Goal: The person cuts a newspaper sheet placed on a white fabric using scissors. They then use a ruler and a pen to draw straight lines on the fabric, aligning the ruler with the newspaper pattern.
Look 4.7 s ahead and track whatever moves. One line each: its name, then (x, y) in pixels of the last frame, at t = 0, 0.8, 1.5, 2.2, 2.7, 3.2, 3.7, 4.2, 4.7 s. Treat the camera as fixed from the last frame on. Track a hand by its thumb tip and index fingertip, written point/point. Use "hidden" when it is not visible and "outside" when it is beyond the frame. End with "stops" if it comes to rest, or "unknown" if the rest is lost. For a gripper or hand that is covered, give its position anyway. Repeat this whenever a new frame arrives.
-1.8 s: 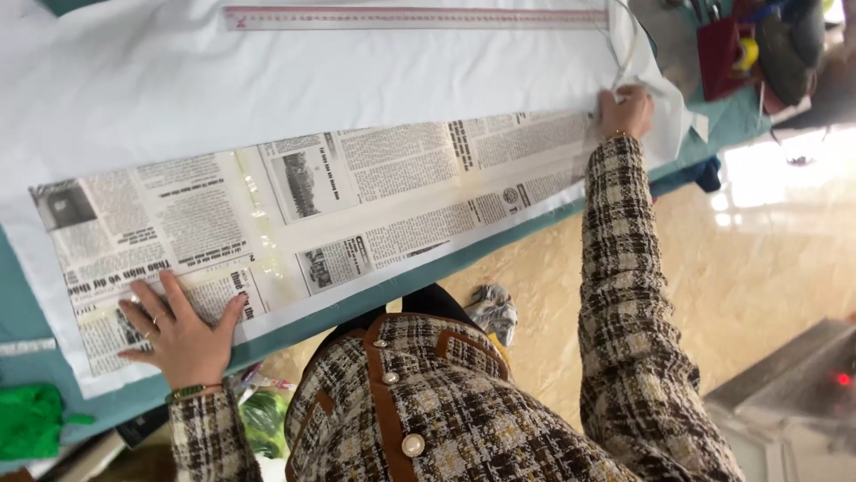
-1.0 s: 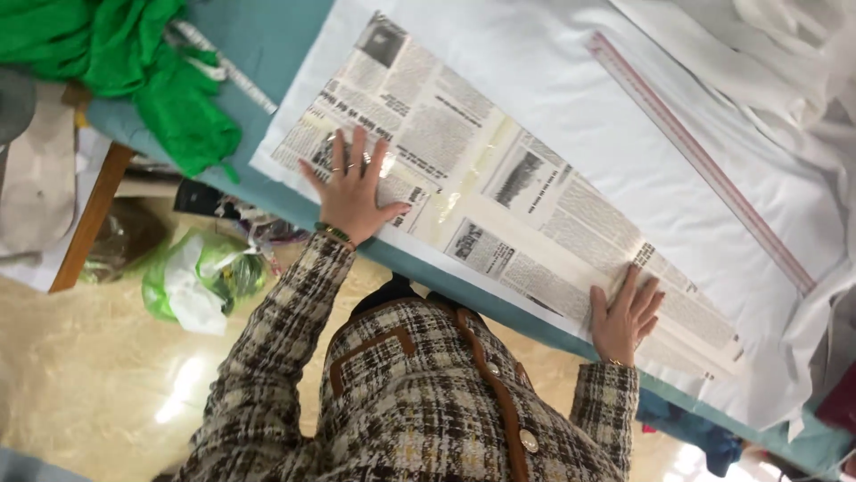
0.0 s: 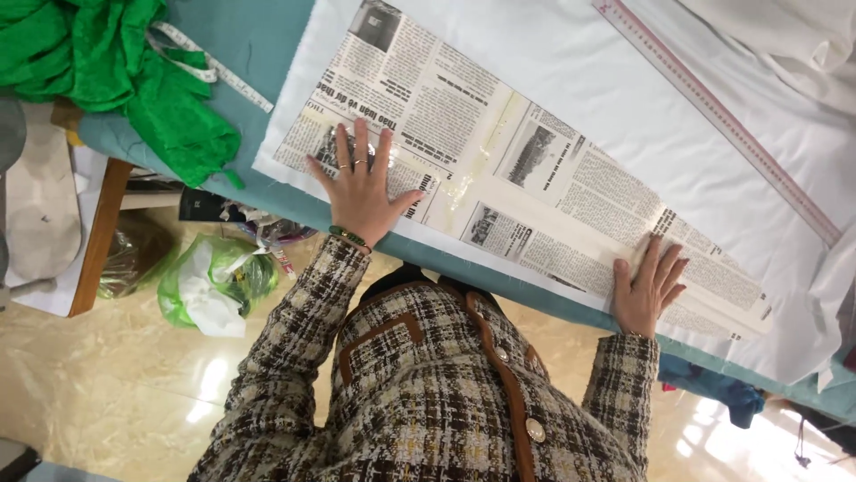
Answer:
crumpled white cloth: (796, 40) (796, 40) (796, 40) (796, 40) (796, 40) (796, 40) outside outside outside
left hand: (421, 189)/(387, 126) (420, 191)/(402, 123) (432, 198)/(401, 130) (443, 197)/(402, 116) (435, 195)/(395, 100) (432, 194)/(393, 100) (423, 193)/(385, 88) stops
right hand: (618, 257)/(658, 234) (631, 258)/(668, 236) (668, 271)/(714, 254) (769, 318)/(813, 324) outside (682, 64)/(700, 27) outside outside (570, 107)/(639, 10)

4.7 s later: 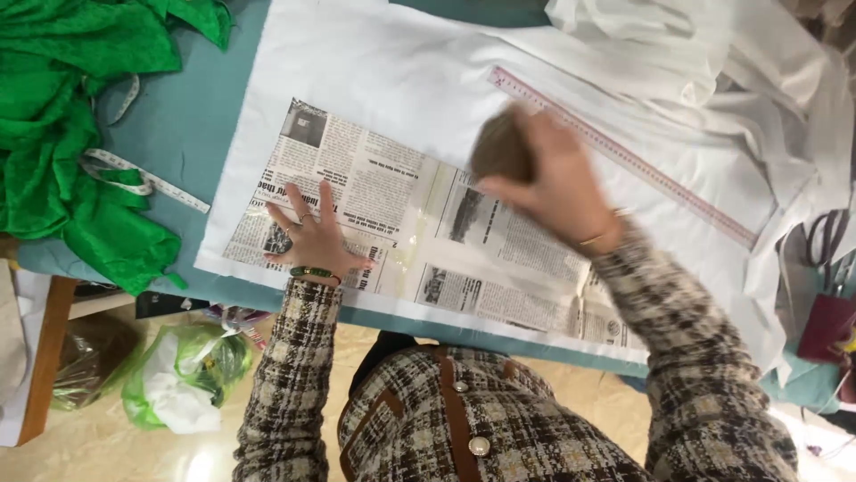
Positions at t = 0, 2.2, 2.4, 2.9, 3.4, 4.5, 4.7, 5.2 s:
dark wooden block: (503, 150) (568, 273) stops
blue pen: hidden outside outside (821, 351) (792, 342) (758, 265) (705, 244) (470, 199)
left hand: (369, 265)/(322, 180) (591, 235)/(623, 198) (636, 276)/(666, 256) (675, 337)/(701, 321) (685, 347)/(713, 327) (548, 246)/(539, 228) (435, 205)/(409, 179) (356, 184)/(316, 150)
right hand: (477, 183)/(515, 99) outside outside (834, 341)/(838, 334) (808, 331)/(787, 321) (799, 257)/(752, 260) (736, 237)/(702, 240) (482, 191)/(468, 199)

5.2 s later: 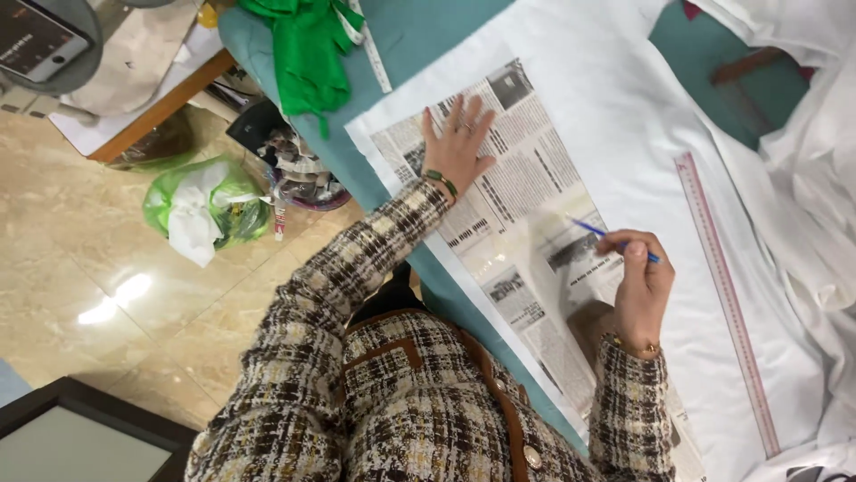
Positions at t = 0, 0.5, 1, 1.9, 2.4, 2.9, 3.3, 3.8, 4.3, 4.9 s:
newspaper pattern piece: (542, 274) (539, 263) (541, 266) (543, 269) (536, 270) (515, 255) (505, 255) (518, 263) (529, 278) (529, 278)
dark wooden block: (595, 337) (610, 353) (611, 359) (613, 350) (614, 348) (623, 367) (625, 370) (638, 372) (639, 301) (639, 301)
blue pen: (613, 240) (670, 363) (679, 389) (674, 389) (672, 404) (670, 419) (672, 418) (683, 421) (631, 275) (557, 68)
left hand: (500, 159)/(493, 108) (423, 127)/(411, 105) (418, 118)/(407, 125) (470, 185)/(459, 134) (467, 182)/(448, 125) (411, 127)/(399, 98) (391, 106)/(369, 106) (399, 118)/(387, 117) (529, 201)/(548, 167) (521, 159)/(510, 84)
right hand: (633, 240)/(608, 238) (578, 334)/(628, 297) (579, 362)/(621, 333) (579, 358)/(626, 333) (581, 361)/(633, 323) (580, 356)/(643, 336) (586, 358)/(634, 338) (593, 367)/(641, 342) (679, 272)/(678, 245) (567, 63)/(552, 62)

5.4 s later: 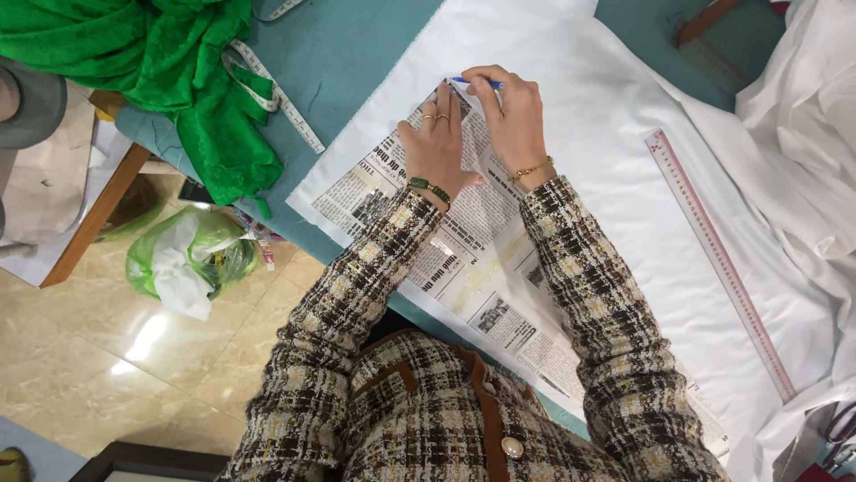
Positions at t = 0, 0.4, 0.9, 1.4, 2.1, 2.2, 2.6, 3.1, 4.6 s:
blue pen: (479, 83) (478, 80) (503, 103) (558, 157) (558, 161) (567, 171) (555, 152) (533, 131) (577, 181)
left hand: (485, 180)/(455, 96) (485, 180)/(454, 94) (483, 180)/(458, 116) (483, 179)/(465, 122) (483, 180)/(467, 118) (484, 179)/(469, 117) (486, 180)/(479, 135) (483, 179)/(479, 119) (484, 180)/(479, 119)
right hand: (474, 76)/(463, 76) (471, 72)/(462, 71) (490, 96)/(481, 99) (546, 151)/(535, 152) (545, 154)/(534, 156) (552, 163)/(541, 165) (548, 149)/(536, 148) (524, 128)/(514, 126) (567, 177)/(560, 174)

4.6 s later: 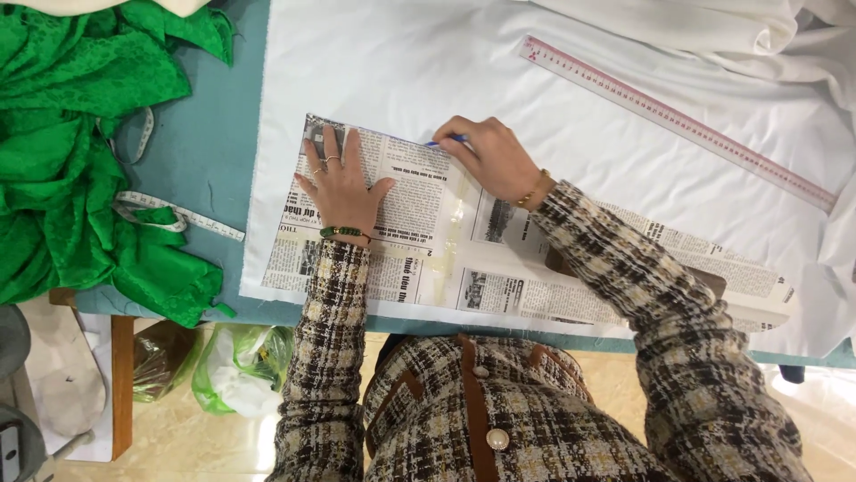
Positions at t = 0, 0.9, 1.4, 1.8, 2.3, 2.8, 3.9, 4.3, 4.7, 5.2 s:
clear ruler with red markings: (678, 125) (678, 125) (678, 125) (678, 125) (678, 125) (678, 125) (678, 125) (678, 125) (678, 125) (660, 123)
blue pen: (452, 139) (525, 167) (591, 181) (574, 180) (631, 202) (675, 217) (735, 242) (715, 237) (731, 246) (847, 210)
left hand: (392, 180)/(352, 132) (391, 182)/(353, 132) (389, 179)/(354, 132) (535, 234)/(538, 201) (542, 231)/(545, 197) (629, 249)/(612, 220) (703, 297)/(680, 249) (710, 299)/(686, 257) (717, 303)/(703, 257) (693, 284)/(668, 248)
right hand: (440, 141)/(435, 142) (514, 170)/(514, 170) (578, 182)/(577, 182) (562, 183)/(561, 181) (618, 202)/(618, 202) (662, 218)/(659, 213) (722, 242)/(718, 240) (704, 237)/(698, 235) (722, 245)/(716, 244) (769, 189)/(788, 169)

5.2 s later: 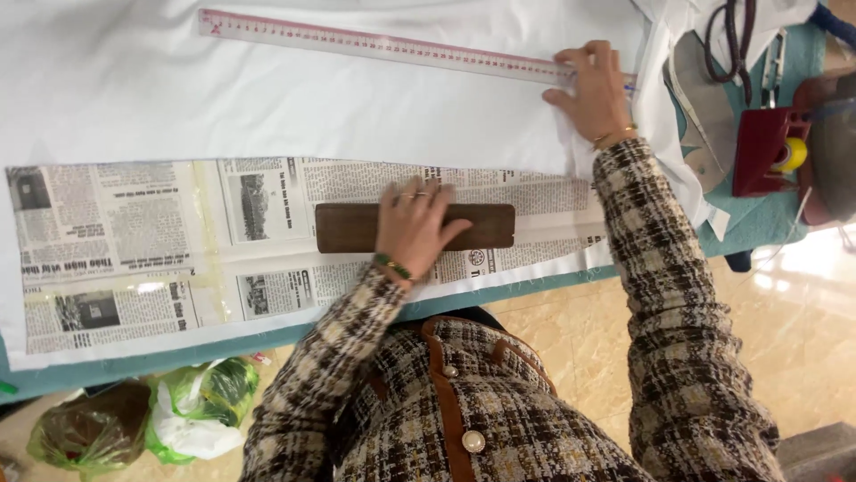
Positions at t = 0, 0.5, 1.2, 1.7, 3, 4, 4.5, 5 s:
clear ruler with red markings: (417, 54) (427, 101) (408, 176) (408, 176) (402, 177) stops
blue pen: (626, 88) (582, 126) (609, 166) (602, 167) (460, 158) (545, 161) (580, 167) (609, 167)
left hand: (474, 219)/(448, 187) (358, 195)/(326, 179) (363, 195)/(331, 174) (365, 194)/(332, 173) (506, 224)/(461, 185) (520, 227)/(481, 189) (540, 223)/(510, 182) (571, 230)/(551, 187)
right hand: (548, 91)/(559, 62) (538, 132)/(545, 112) (533, 197)/(535, 173) (532, 194)/(536, 172) (451, 161)/(445, 159) (527, 161)/(529, 168) (565, 168)/(565, 174) (598, 160)/(593, 170)

